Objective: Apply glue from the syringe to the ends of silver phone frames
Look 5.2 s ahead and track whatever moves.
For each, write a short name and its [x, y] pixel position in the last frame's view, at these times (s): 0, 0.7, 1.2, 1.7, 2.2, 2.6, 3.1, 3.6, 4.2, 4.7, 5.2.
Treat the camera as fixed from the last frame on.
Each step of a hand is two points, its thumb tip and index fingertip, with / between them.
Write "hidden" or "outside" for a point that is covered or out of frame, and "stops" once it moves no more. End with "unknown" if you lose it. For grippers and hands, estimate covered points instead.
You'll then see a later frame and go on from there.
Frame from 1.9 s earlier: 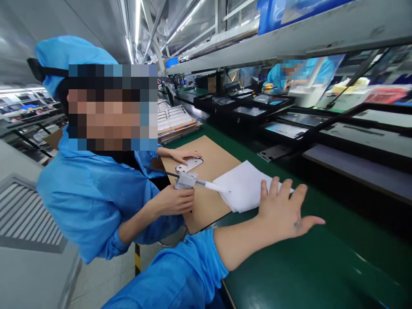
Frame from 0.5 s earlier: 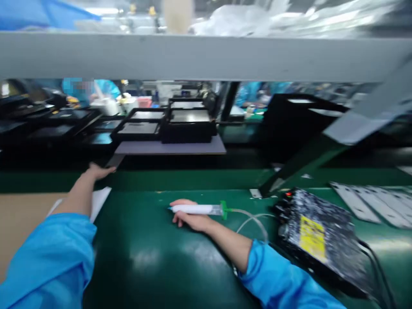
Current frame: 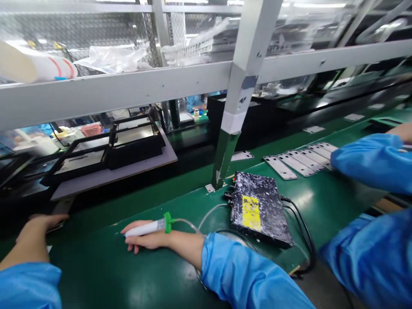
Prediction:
white glue syringe with green cap: [147, 228] [185, 212] [171, 232] [162, 243] [159, 245] [160, 246] [157, 246] [159, 245] [161, 242] stops
silver phone frame: outside [150, 270] [149, 285] [146, 289] [145, 287] [146, 287] [146, 287] [146, 287] [145, 288] stops
right hand: [121, 242]/[120, 235] [157, 218]/[160, 209] [143, 242]/[151, 233] [138, 262]/[144, 250] [137, 262]/[142, 253] [137, 262]/[143, 252] [135, 263]/[143, 253] [138, 263]/[144, 254] stops

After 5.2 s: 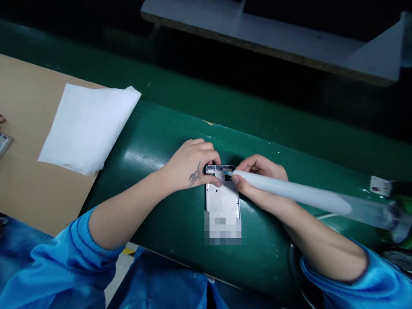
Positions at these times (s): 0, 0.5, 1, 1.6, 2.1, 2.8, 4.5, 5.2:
white glue syringe with green cap: [308, 196] [307, 194] [306, 193] [300, 197] [300, 195] [304, 195] [267, 189] [268, 186]
silver phone frame: [222, 203] [223, 204] [223, 203] [223, 204] [223, 205] [223, 206] outside outside
silver phone frame: [4, 144] [4, 144] [4, 144] [4, 144] [4, 144] [4, 144] [108, 39] [155, 117]
left hand: [229, 189]/[216, 168] [226, 190]/[218, 168] [230, 190]/[217, 168] [225, 190]/[217, 168] [229, 187]/[217, 167] [229, 191]/[217, 167] [130, 19]/[113, 13] [149, 54]/[113, 18]
right hand: [229, 176]/[239, 175] [232, 176]/[241, 175] [232, 174]/[240, 173] [228, 175]/[237, 171] [229, 175]/[237, 171] [233, 174]/[241, 173] [252, 158]/[248, 145] [254, 161]/[245, 147]

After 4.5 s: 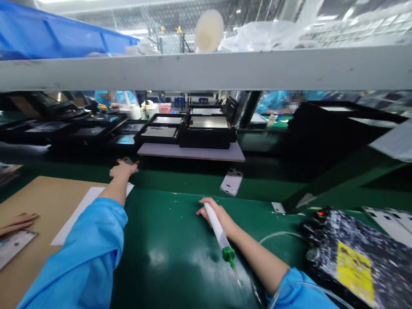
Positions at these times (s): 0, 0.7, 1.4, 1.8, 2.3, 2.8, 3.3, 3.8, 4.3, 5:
white glue syringe with green cap: [218, 230] [220, 229] [222, 239] [226, 214] [217, 220] [216, 226] stops
silver phone frame: [129, 162] [144, 198] [169, 257] [174, 255] [181, 252] stops
left hand: [141, 161]/[135, 160] [147, 173]/[135, 165] [185, 284]/[162, 238] [179, 236]/[175, 221] [178, 232]/[174, 225] stops
right hand: [201, 210]/[200, 204] [203, 212]/[201, 205] [200, 221]/[199, 212] [195, 213]/[196, 214] [186, 226]/[189, 221] [183, 229]/[187, 225] [183, 229]/[186, 224] [183, 229]/[187, 225] [183, 230]/[187, 226] [185, 232]/[189, 227]

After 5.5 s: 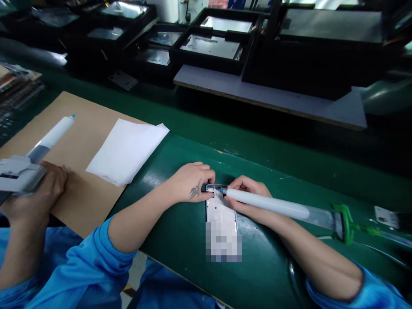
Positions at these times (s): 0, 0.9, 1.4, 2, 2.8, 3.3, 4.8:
white glue syringe with green cap: [282, 208] [287, 208] [285, 208] [286, 208] [285, 208] [290, 210] [253, 208]
silver phone frame: [222, 222] [222, 222] [221, 221] [222, 222] [223, 223] [223, 223] [315, 153]
silver phone frame: [123, 80] [123, 80] [123, 80] [123, 80] [123, 80] [123, 80] [167, 86]
left hand: [213, 195]/[210, 187] [213, 195]/[209, 186] [212, 196]/[209, 187] [213, 195]/[212, 187] [213, 195]/[214, 188] [213, 195]/[212, 187] [170, 98]/[167, 86]
right hand: [225, 197]/[231, 193] [227, 197]/[234, 193] [227, 196]/[234, 193] [227, 195]/[233, 192] [224, 195]/[230, 190] [227, 194]/[233, 191] [224, 183]/[216, 173]

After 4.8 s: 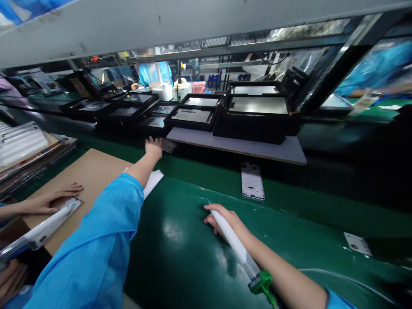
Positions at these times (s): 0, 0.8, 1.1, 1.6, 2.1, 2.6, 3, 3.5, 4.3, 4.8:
white glue syringe with green cap: [234, 243] [270, 211] [273, 223] [262, 246] [259, 240] [258, 239] [260, 239] [262, 239] [263, 236] [264, 237]
silver phone frame: [165, 145] [201, 236] [220, 267] [214, 256] stops
left hand: [168, 151]/[166, 143] [204, 243]/[217, 242] [198, 222]/[198, 208] [212, 236]/[209, 217] [213, 239]/[210, 220] stops
right hand: [208, 218]/[203, 210] [232, 197]/[229, 195] [228, 209]/[234, 206] [215, 230]/[221, 225] [214, 225]/[221, 222] [214, 225]/[221, 222] [214, 226]/[221, 223] [215, 227]/[222, 225] stops

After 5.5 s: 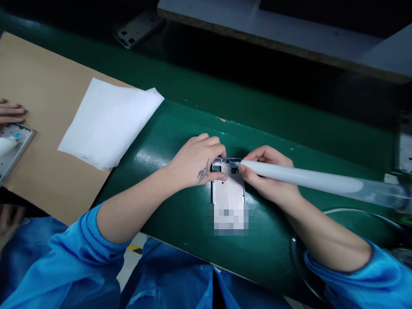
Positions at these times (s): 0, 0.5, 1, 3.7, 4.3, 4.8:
white glue syringe with green cap: [317, 180] [316, 180] [311, 179] hidden [312, 172] [257, 188]
silver phone frame: [229, 196] [228, 196] [229, 196] [352, 102] stops
silver phone frame: [138, 28] [138, 28] [138, 28] [216, 193] [203, 196] [194, 187]
left hand: [226, 180]/[222, 161] [226, 180]/[223, 161] [226, 180]/[222, 160] [208, 206]/[189, 169] [209, 169]/[211, 147] [195, 167]/[209, 136]

